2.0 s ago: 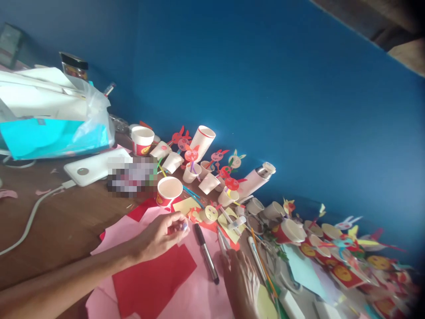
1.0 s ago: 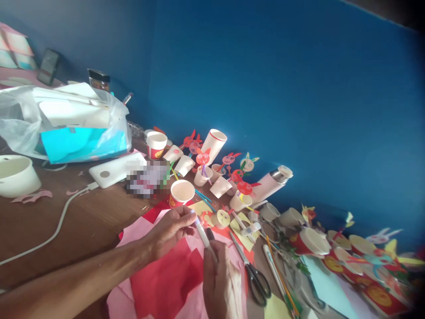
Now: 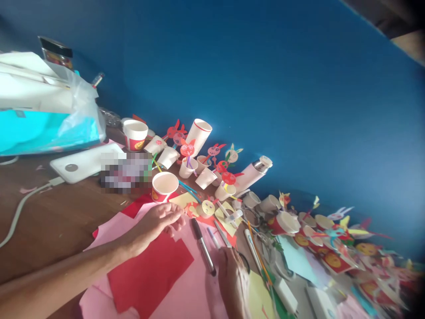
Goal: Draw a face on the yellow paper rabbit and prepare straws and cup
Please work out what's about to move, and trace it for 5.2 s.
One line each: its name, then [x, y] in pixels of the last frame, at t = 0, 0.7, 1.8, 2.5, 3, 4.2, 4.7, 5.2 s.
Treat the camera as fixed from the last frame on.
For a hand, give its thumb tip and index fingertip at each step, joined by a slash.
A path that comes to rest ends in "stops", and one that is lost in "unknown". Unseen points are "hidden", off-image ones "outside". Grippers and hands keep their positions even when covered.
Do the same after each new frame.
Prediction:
white marker with purple cap: [214, 240] [212, 253] [212, 253] [212, 253] [212, 253] [212, 253] [212, 253] hidden
pale pink pen: hidden hidden [264, 232] [220, 256] stops
yellow paper rabbit face: [208, 208] [208, 208] [208, 208] [208, 208] hidden hidden hidden [187, 212]
left hand: [185, 211]/[182, 217] [179, 209]/[170, 228] [182, 211]/[176, 229] [182, 211]/[176, 229] [182, 212]/[176, 230] [180, 207]/[174, 225] [178, 204]/[172, 222] [181, 208]/[186, 222]
right hand: [223, 250]/[218, 256] [224, 245]/[219, 248] [274, 257]/[271, 259] [227, 202]/[225, 204] [231, 192]/[228, 194] [241, 191]/[236, 191] [218, 211]/[216, 216] [192, 226]/[187, 234]

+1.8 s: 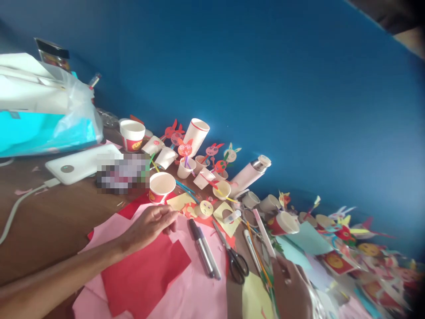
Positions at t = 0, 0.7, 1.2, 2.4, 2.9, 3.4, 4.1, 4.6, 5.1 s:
pale pink pen: [264, 232] [219, 257] stops
yellow paper rabbit face: [207, 208] [207, 208] hidden hidden hidden [183, 212] [181, 221] [184, 227] [184, 230]
left hand: [178, 212]/[172, 230] [178, 212]/[172, 230] [178, 213]/[172, 231] [176, 208]/[170, 226] [174, 204]/[167, 223] [177, 208]/[183, 222] [181, 212]/[180, 222] [184, 217]/[183, 232] [183, 216]/[182, 225]
right hand: [273, 257]/[270, 260] [225, 202]/[224, 204] [229, 192]/[227, 194] [239, 191]/[235, 190] [216, 211]/[214, 216] [188, 227]/[183, 234] [193, 223]/[188, 230] [195, 226]/[193, 236] [195, 231]/[191, 243]

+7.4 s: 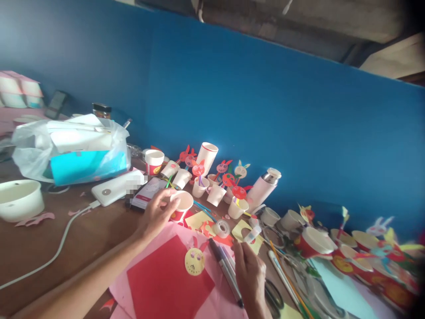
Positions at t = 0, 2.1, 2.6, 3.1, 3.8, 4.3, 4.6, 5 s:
red and white paper cup: [181, 206] hidden hidden [177, 228] hidden hidden hidden [164, 206]

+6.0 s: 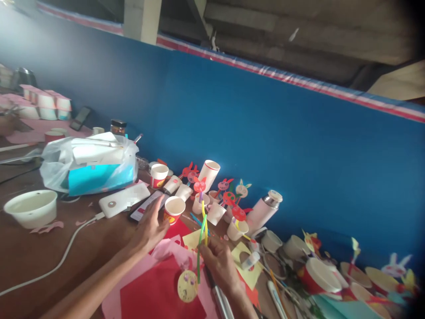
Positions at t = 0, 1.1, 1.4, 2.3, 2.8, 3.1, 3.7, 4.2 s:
yellow and green straws: [203, 235] [191, 249] [195, 258] [187, 231] [191, 228] [195, 228] [195, 228] [189, 225]
left hand: [170, 217]/[165, 195] [195, 225]/[196, 232] [206, 241]/[205, 253] [193, 224]/[193, 229] [194, 225]/[199, 227] [197, 229]/[200, 238] [196, 230]/[202, 235] [194, 227]/[195, 231]
right hand: [201, 245]/[207, 256] [215, 252]/[210, 255] [211, 255]/[203, 260] [185, 258]/[185, 273] [187, 250]/[184, 271] [188, 245]/[183, 266] [188, 246]/[182, 267] [191, 247]/[182, 264]

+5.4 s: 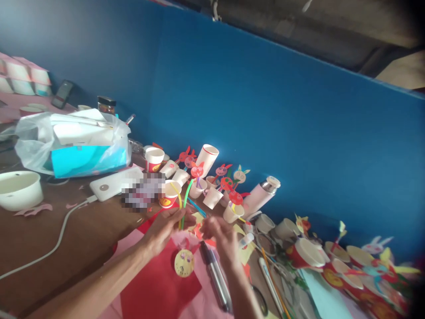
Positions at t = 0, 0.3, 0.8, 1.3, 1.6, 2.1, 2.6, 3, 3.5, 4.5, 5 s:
yellow and green straws: [183, 206] [192, 212] [210, 251] [182, 211] [170, 194] [169, 192] [169, 194] [169, 193] [182, 201] [197, 218] [199, 222]
blue straw: [198, 208] [198, 208] [198, 208] [198, 208] [198, 208] [188, 203] [180, 203] [194, 207] [185, 205] hidden hidden
left hand: [189, 209]/[189, 213] [196, 219]/[196, 226] [209, 264]/[211, 277] unknown
right hand: [208, 217]/[202, 226] [337, 180]/[314, 186] unknown

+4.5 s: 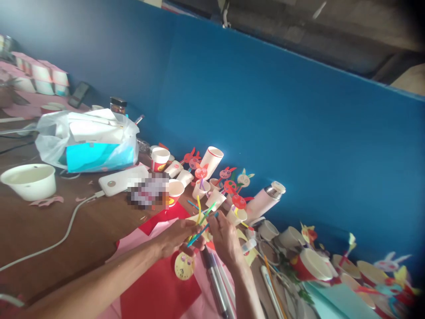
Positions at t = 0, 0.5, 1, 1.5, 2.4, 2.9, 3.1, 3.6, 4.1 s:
yellow and green straws: [200, 220] [202, 224] [205, 219] [198, 208] [200, 217] stops
blue straw: [201, 230] [206, 230] [209, 222] [200, 206] [202, 210] [199, 208] [198, 208] [199, 206] [202, 208]
right hand: [212, 216]/[210, 226] [212, 214]/[212, 217] [210, 211]/[212, 209] [202, 218]/[200, 216] [205, 215]/[202, 221] [201, 216]/[200, 221] [200, 216]/[199, 222] [200, 216]/[198, 221] [199, 216]/[197, 225]

